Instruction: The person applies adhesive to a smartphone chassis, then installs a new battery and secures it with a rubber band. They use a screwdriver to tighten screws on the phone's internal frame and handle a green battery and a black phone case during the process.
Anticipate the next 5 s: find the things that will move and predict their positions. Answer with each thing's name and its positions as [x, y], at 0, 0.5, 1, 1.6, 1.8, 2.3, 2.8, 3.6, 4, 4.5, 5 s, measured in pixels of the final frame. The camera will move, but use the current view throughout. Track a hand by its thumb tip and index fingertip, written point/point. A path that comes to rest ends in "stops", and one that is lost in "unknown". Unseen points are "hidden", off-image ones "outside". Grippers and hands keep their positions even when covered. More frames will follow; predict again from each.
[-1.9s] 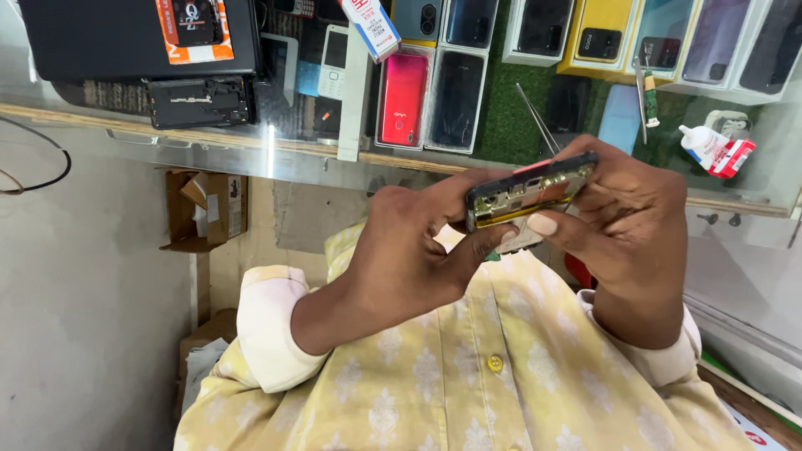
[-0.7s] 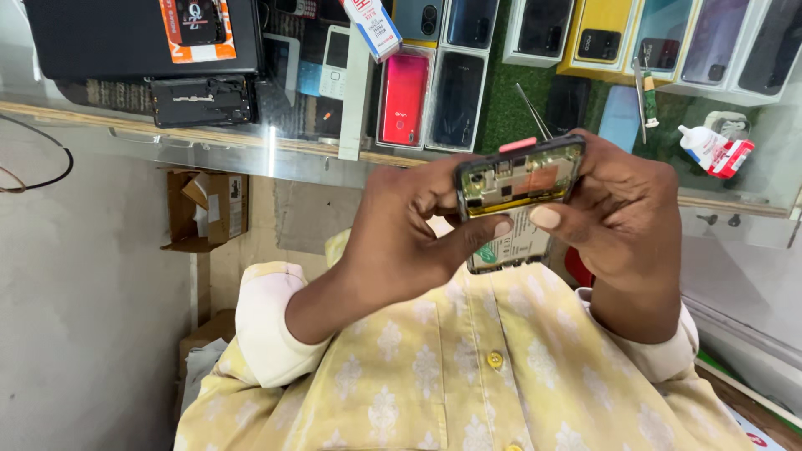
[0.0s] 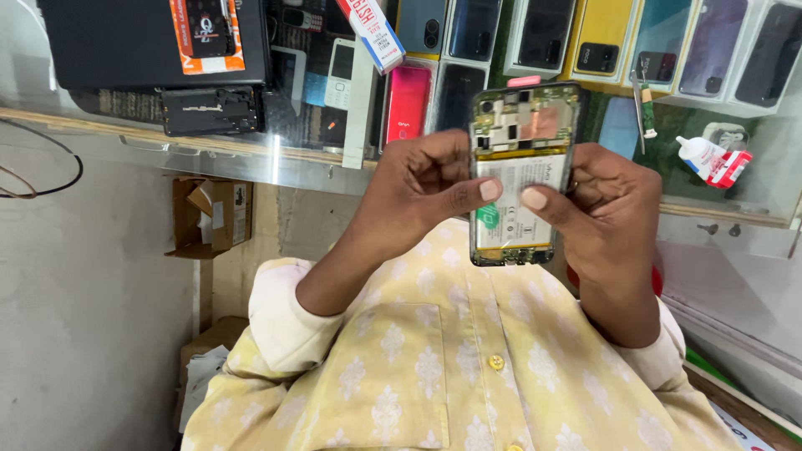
opened smartphone with exposed battery: [520, 175] [514, 160] [512, 147] [462, 165] [453, 168] [427, 156] [442, 141] [472, 162] [469, 167] [477, 172] [519, 171]
left hand: [493, 188]/[500, 170] [490, 185]/[456, 203] [489, 165]/[485, 165] [459, 187]/[461, 168] [451, 189]/[451, 170] [427, 176]/[425, 157] [444, 168]/[438, 140] [470, 188]/[470, 163] [466, 191]/[466, 167] [477, 197]/[474, 169] [514, 200]/[508, 180]
right hand: [528, 187]/[534, 163] [528, 187]/[521, 160] [518, 174]/[512, 156] [491, 189]/[487, 185] [480, 189]/[475, 184] [448, 184]/[445, 171] [463, 172]/[453, 152] [482, 153]/[473, 141] [484, 173]/[476, 164] [494, 199]/[493, 194] [540, 207]/[539, 189]

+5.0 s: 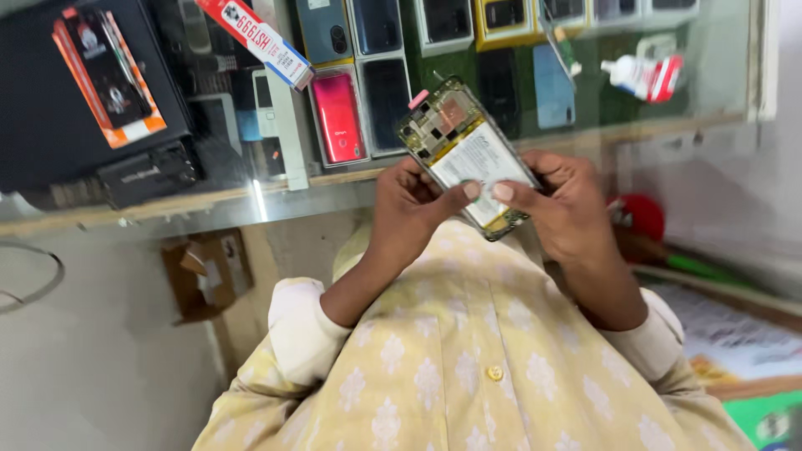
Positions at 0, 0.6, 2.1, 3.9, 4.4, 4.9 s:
opened smartphone with exposed battery: [470, 159] [491, 322] outside outside outside outside
left hand: [474, 188]/[464, 170] [490, 304]/[496, 295] outside outside outside outside
right hand: [500, 187]/[495, 170] [519, 343]/[517, 324] outside unknown

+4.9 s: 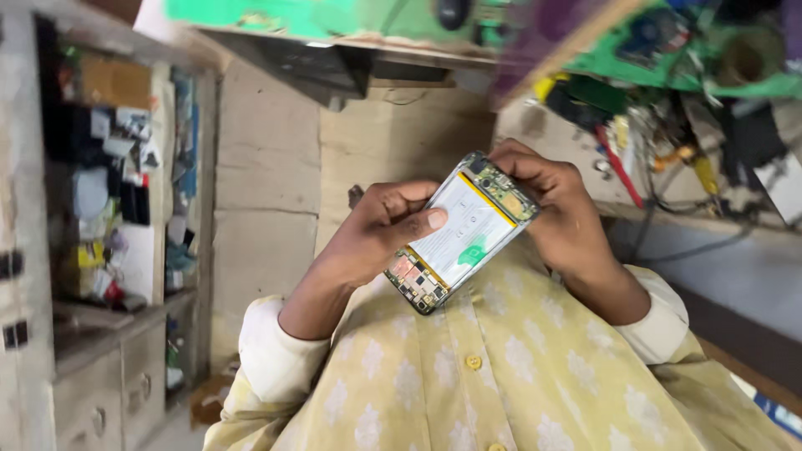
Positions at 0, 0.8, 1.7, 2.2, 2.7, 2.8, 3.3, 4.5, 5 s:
opened smartphone with exposed battery: [460, 233] [323, 230] [122, 276] [182, 247] [12, 259] [89, 227] [29, 239] [90, 257] [91, 256]
red rubber band: hidden [265, 157] [120, 210] [128, 247] [6, 225] [45, 228] outside [59, 256] [59, 258]
left hand: [447, 216]/[465, 208] [296, 215]/[306, 197] [108, 297]/[97, 287] [151, 261]/[154, 257] [15, 279]/[1, 269] [76, 245]/[69, 235] [12, 261]/[5, 249] [64, 275]/[62, 264] [70, 272]/[66, 260]
right hand: [486, 205]/[476, 189] [270, 52]/[247, 105] [126, 50]/[134, 107] [122, 241]/[92, 277] outside outside outside [54, 229]/[67, 228] [56, 234]/[75, 232]

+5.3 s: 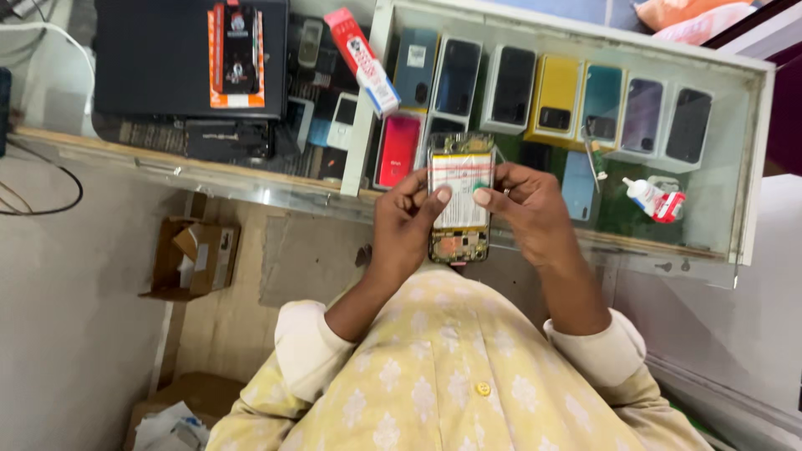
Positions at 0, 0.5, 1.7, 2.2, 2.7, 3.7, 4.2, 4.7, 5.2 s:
opened smartphone with exposed battery: [460, 198] [485, 196] [511, 160] [527, 153] [534, 150] [527, 124] [511, 160] [492, 177] [496, 189]
red rubber band: [460, 172] [479, 195] [522, 183] [542, 175] [537, 172] [538, 158] [512, 208] [489, 220] [487, 229]
left hand: [446, 191]/[450, 171] [410, 171]/[441, 154] [497, 154]/[501, 120] [517, 157]/[516, 117] [524, 157]/[518, 113] [524, 143]/[486, 67] [496, 206]/[460, 90] [483, 186]/[482, 164] [481, 196]/[476, 196]
right hand: [478, 193]/[480, 186] [508, 205]/[522, 193] [523, 223]/[558, 198] [556, 213]/[574, 188] [530, 241]/[549, 196] [535, 211]/[569, 167] [516, 173]/[507, 156] [498, 192]/[494, 179] [522, 192]/[528, 167]

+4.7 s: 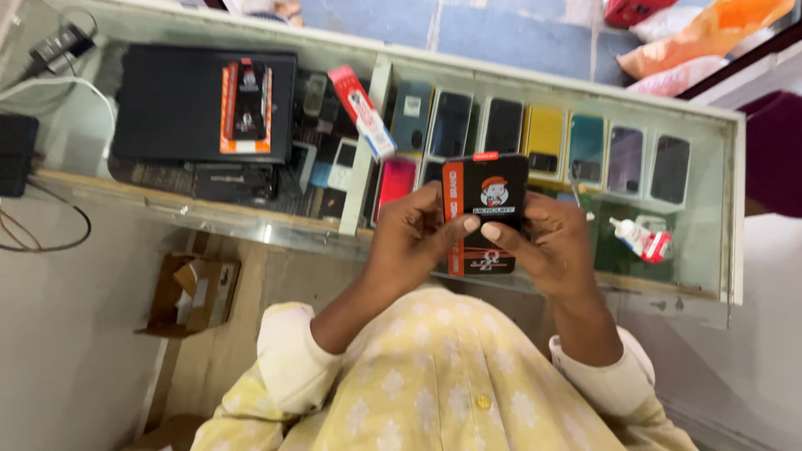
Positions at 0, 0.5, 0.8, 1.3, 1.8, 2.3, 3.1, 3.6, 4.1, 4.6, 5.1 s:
opened smartphone with exposed battery: [484, 214] [487, 225] [498, 235] [492, 268] [483, 264] [482, 266] [435, 273] [436, 280] [451, 285] [448, 283] [458, 276]
red rubber band: [482, 253] [481, 262] [486, 275] [486, 308] [480, 304] [488, 314] [433, 326] [433, 323] [449, 325] [450, 320] [463, 314]
left hand: [476, 222]/[474, 203] [474, 232]/[469, 231] [482, 250]/[480, 227] [473, 247]/[476, 229] [460, 241]/[470, 223] [457, 233]/[471, 217] [433, 224]/[457, 226] [431, 230]/[467, 252] [416, 219]/[444, 238] [433, 247]/[429, 257] [437, 243]/[428, 258]
right hand: [490, 227]/[486, 216] [512, 228]/[515, 205] [517, 234]/[518, 218] [508, 256]/[512, 242] [506, 246]/[522, 240] [506, 236]/[530, 239] [466, 201]/[456, 184] [456, 222]/[455, 219] [458, 230]/[457, 222] [468, 229]/[457, 224] [463, 248]/[453, 241]

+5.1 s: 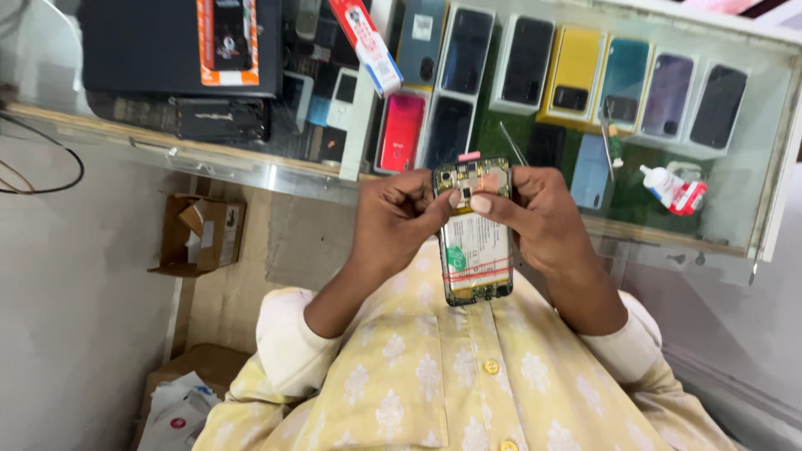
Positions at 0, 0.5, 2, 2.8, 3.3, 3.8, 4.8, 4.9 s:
opened smartphone with exposed battery: [475, 232] [466, 228] [483, 230] [483, 240] [484, 241] [479, 240] [479, 269] [484, 270]
red rubber band: [477, 272] [472, 268] [485, 280] [483, 285] [484, 285] [478, 283] [483, 316] [488, 317]
left hand: [454, 195]/[442, 211] [445, 187]/[417, 213] [458, 190]/[426, 221] [462, 206]/[452, 224] [463, 207]/[444, 229] [461, 207]/[446, 226] [474, 233]/[476, 225] [482, 229]/[479, 227]
right hand: [482, 200]/[471, 193] [509, 180]/[492, 176] [539, 195]/[520, 184] [536, 202]/[524, 195] [535, 201]/[524, 193] [497, 202]/[486, 193] [492, 216]/[479, 209] [493, 220]/[477, 213]

